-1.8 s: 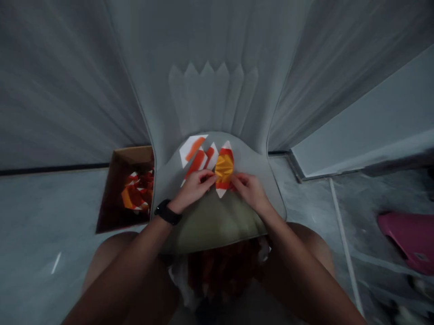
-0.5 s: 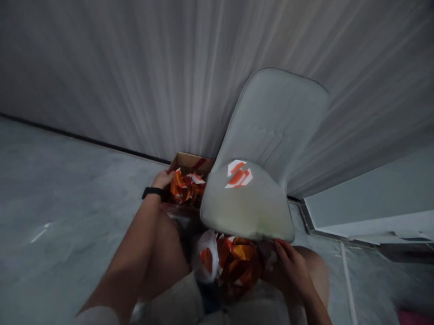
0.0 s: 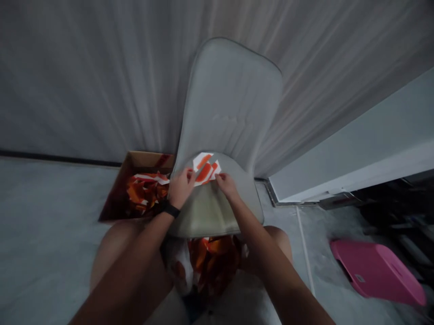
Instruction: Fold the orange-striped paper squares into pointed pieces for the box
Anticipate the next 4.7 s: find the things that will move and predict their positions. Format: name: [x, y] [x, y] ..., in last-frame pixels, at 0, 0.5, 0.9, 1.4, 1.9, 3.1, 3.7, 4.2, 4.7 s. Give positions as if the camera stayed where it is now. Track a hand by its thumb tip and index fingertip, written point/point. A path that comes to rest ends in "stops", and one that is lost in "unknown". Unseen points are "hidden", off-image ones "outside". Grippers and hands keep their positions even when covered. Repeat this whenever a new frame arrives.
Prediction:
orange and gold folded paper: [203, 174] [206, 177] [214, 187] [220, 220] [228, 235] [222, 247] [221, 243] [227, 239] [232, 230]
left hand: [194, 172]/[192, 171] [205, 179]/[200, 181] [214, 187]/[214, 185] [225, 237]/[226, 229] [235, 253]/[228, 237] [223, 236]/[221, 240] [220, 225]/[218, 227] [227, 231]/[223, 232] [236, 226]/[230, 228]
right hand: [213, 173]/[214, 178] [210, 175]/[214, 173] [221, 190]/[223, 185] [228, 230]/[224, 219] [246, 248]/[236, 257] [238, 237]/[229, 250] [236, 232]/[235, 248] [244, 230]/[237, 244] [253, 230]/[243, 233]

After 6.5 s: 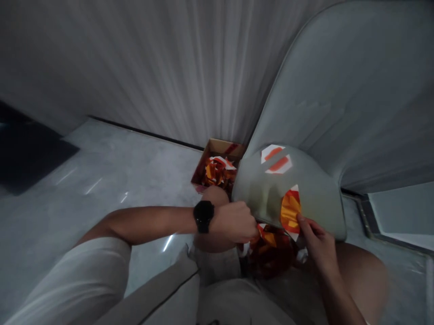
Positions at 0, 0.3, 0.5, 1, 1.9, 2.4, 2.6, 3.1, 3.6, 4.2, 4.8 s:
orange and gold folded paper: [291, 212] [257, 183] [231, 153] hidden hidden hidden hidden hidden hidden hidden hidden
orange and gold folded paper: [279, 165] [279, 165] [279, 165] [279, 165] [279, 165] [279, 165] [279, 165] [286, 169] [295, 176] [299, 211] [303, 196]
left hand: [250, 232]/[242, 232] [244, 236]/[234, 237] [234, 237]/[229, 239] unknown
right hand: [297, 213]/[293, 219] [263, 183]/[260, 192] [237, 155]/[234, 161] [255, 193]/[253, 193] [367, 228]/[352, 220] [367, 218]/[345, 211] [371, 221]/[349, 213] [355, 237]/[340, 229] [342, 254]/[330, 245] [308, 218]/[307, 202] [315, 199]/[311, 184]

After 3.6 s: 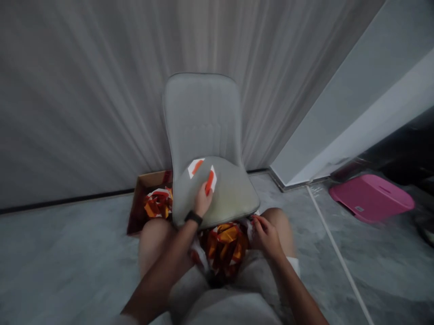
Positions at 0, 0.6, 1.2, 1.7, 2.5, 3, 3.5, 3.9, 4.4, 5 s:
orange and gold folded paper: [210, 181] [222, 206] [220, 193] [219, 193] [216, 195] [217, 196] [214, 193] [217, 198] [217, 201] [221, 204]
left hand: [209, 209]/[206, 201] [226, 221]/[223, 204] [222, 194]/[218, 185] [221, 199]/[217, 188] [217, 196]/[216, 192] [216, 192]/[215, 189] [211, 191]/[212, 192] [214, 195]/[213, 197] [217, 198]/[218, 199] [217, 200]/[217, 203]
right hand: [255, 219]/[251, 217] [223, 208]/[223, 196] [222, 192]/[220, 183] [222, 191]/[215, 186] [218, 198]/[214, 188] [220, 194]/[215, 186] [216, 189]/[210, 190] [222, 192]/[218, 201] [218, 195]/[217, 192] [225, 194]/[223, 204]

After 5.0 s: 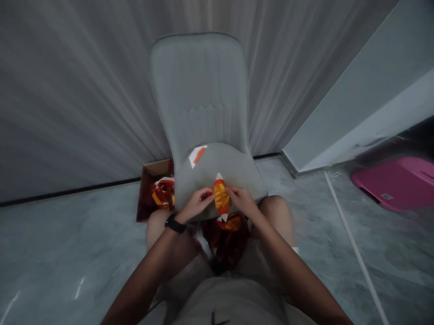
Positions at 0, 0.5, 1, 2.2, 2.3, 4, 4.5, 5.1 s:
orange and gold folded paper: [222, 197] [220, 195] [217, 195] [230, 190] [230, 190] hidden hidden hidden
orange and gold folded paper: [198, 156] [198, 156] [198, 156] [198, 156] [198, 156] [198, 156] [209, 164] [223, 175]
left hand: [216, 194]/[217, 196] [214, 188]/[215, 190] [210, 188]/[212, 190] [226, 193]/[225, 197] [225, 197]/[225, 200] [137, 202]/[145, 201] [157, 213]/[159, 208] [165, 206]/[165, 202]
right hand: [226, 187]/[224, 197] [223, 187]/[221, 194] [221, 185]/[220, 196] [237, 191]/[234, 201] [236, 190]/[234, 201] [232, 208]/[233, 210] unknown

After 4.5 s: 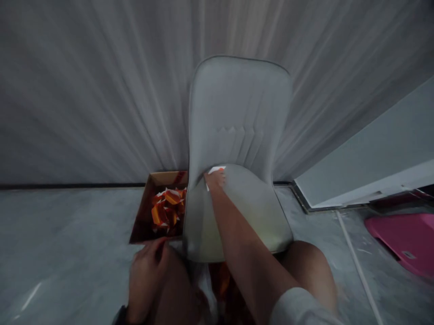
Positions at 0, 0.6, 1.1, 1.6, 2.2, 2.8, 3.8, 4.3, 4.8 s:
orange and gold folded paper: [228, 187] [242, 202] [262, 246] [262, 248] [247, 235] [234, 224] [236, 259] [224, 263] [165, 220]
left hand: [167, 244]/[168, 237] [178, 237]/[177, 230] [286, 271]/[273, 248] [289, 278]/[270, 246] [263, 249]/[259, 246] [242, 233]/[241, 235] [231, 259]/[228, 263] [213, 270]/[211, 269] [166, 218]/[163, 225]

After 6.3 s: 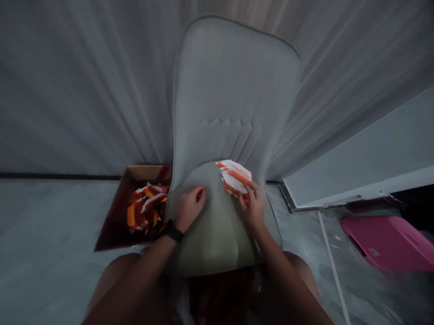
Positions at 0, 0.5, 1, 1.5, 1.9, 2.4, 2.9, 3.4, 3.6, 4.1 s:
orange and gold folded paper: hidden [220, 191] [220, 189] [220, 217] [231, 295] [263, 315] [261, 324] [245, 282] [242, 282] [241, 275]
left hand: [204, 191]/[207, 190] [204, 187]/[208, 188] [206, 188]/[207, 185] [223, 225]/[222, 217] [234, 307]/[229, 280] outside/[236, 297] outside/[257, 319] [245, 291]/[240, 291] [242, 292]/[239, 294] [241, 279]/[239, 283]
right hand: [239, 192]/[242, 181] [227, 196]/[225, 185] [230, 190]/[227, 188] [222, 241]/[223, 224] [239, 301]/[229, 287] outside/[260, 316] outside/[258, 323] [248, 305]/[243, 277] [245, 307]/[234, 284] [246, 283]/[233, 270]

